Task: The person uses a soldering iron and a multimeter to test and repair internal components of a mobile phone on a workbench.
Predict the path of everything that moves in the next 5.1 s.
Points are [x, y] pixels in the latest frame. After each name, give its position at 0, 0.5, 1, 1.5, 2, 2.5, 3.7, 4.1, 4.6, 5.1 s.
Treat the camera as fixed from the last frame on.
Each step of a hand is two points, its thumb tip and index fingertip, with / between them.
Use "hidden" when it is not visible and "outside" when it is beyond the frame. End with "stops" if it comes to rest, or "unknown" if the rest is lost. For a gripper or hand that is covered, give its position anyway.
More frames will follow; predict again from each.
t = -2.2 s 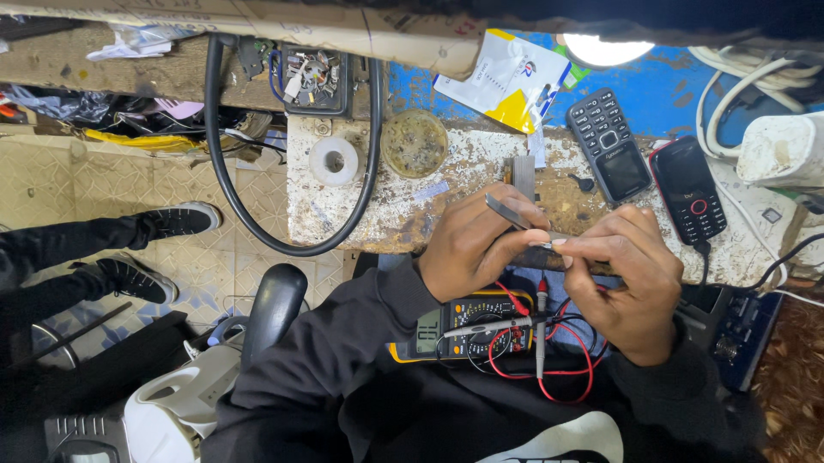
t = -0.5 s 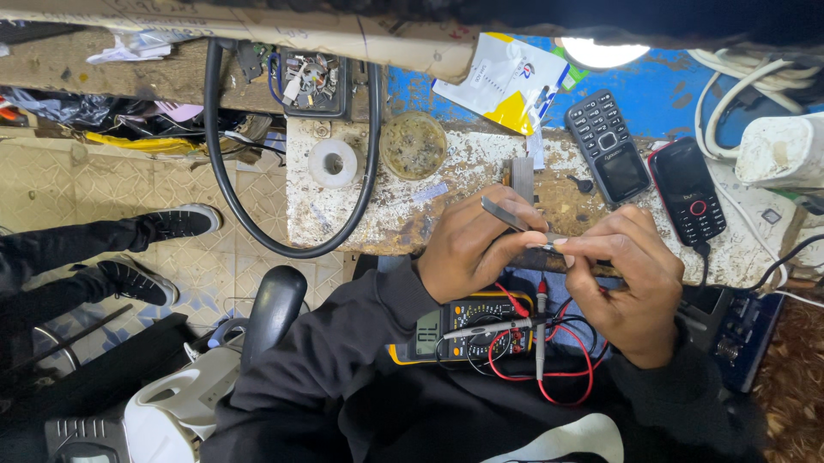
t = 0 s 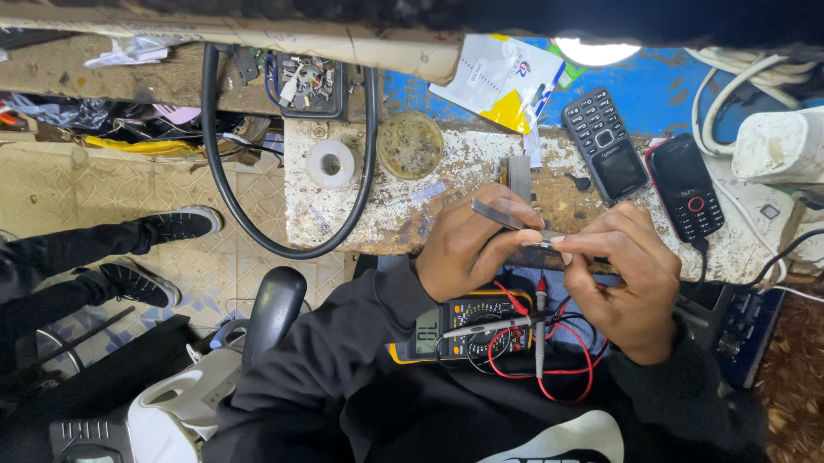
metal tweezers: [500, 216] [499, 216] [487, 224] [474, 244] [470, 256] stops
left hand: [530, 236]/[535, 224] [531, 234]/[537, 225] [523, 237]/[531, 230] [511, 247]/[524, 240] [512, 253]/[526, 243] [508, 252]/[522, 242] [507, 251]/[522, 242] [506, 250]/[521, 242] [506, 251]/[520, 243] [504, 258]/[515, 249]

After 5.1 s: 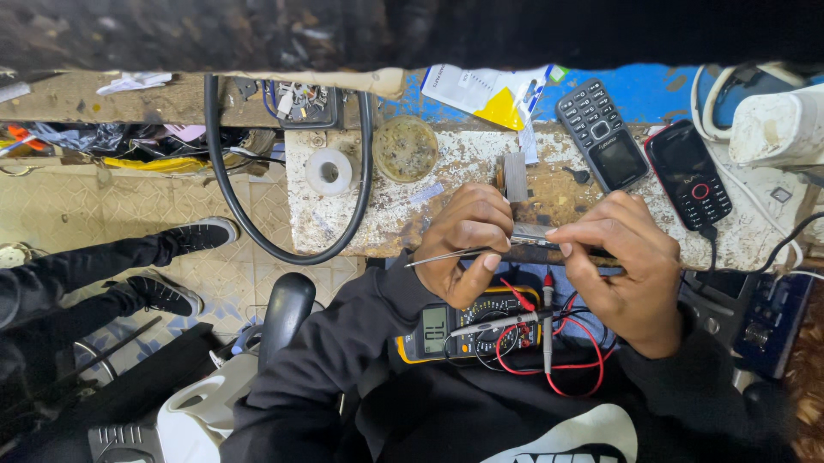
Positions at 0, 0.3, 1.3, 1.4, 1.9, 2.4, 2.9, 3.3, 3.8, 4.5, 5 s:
metal tweezers: [458, 255] [458, 255] [462, 260] [461, 260] [461, 259] [461, 258] [460, 257] [460, 258] [462, 260] [463, 264] [471, 279]
left hand: [494, 256]/[506, 246] [494, 256]/[506, 247] [498, 259]/[510, 249] [498, 258]/[510, 249] [498, 258]/[510, 248] [496, 259]/[510, 248] [496, 259]/[510, 249] [497, 259]/[511, 248] [497, 260]/[512, 251] [498, 263]/[510, 252] [502, 271]/[513, 261]

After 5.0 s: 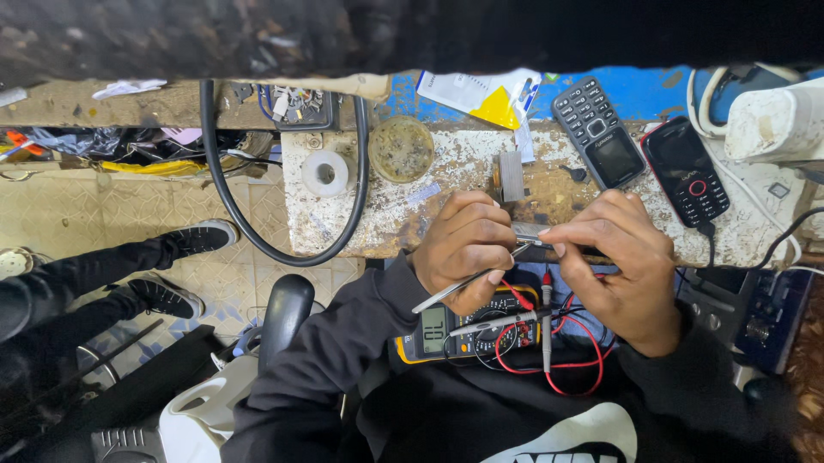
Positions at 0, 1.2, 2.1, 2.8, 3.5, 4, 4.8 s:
thin dark smartphone: [542, 238] [542, 238] [543, 237] [555, 238] [572, 248] [557, 241] [553, 235]
right hand: [559, 237]/[545, 238] [559, 235]/[544, 238] [563, 235]/[547, 238] [612, 209]/[589, 210] [774, 323]/[744, 277] [564, 267]/[570, 246] [570, 252]/[569, 238]

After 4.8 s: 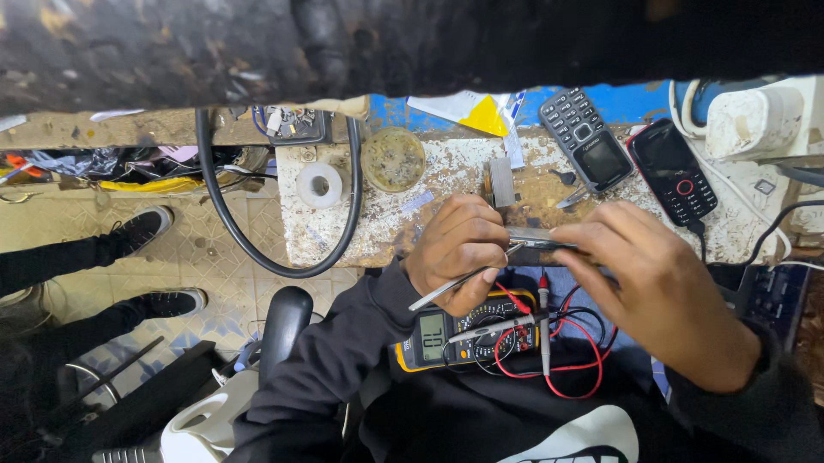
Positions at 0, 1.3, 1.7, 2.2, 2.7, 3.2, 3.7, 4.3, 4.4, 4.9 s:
thin dark smartphone: [541, 239] [526, 239] stops
right hand: [558, 256]/[557, 242] [545, 247]/[542, 252] stops

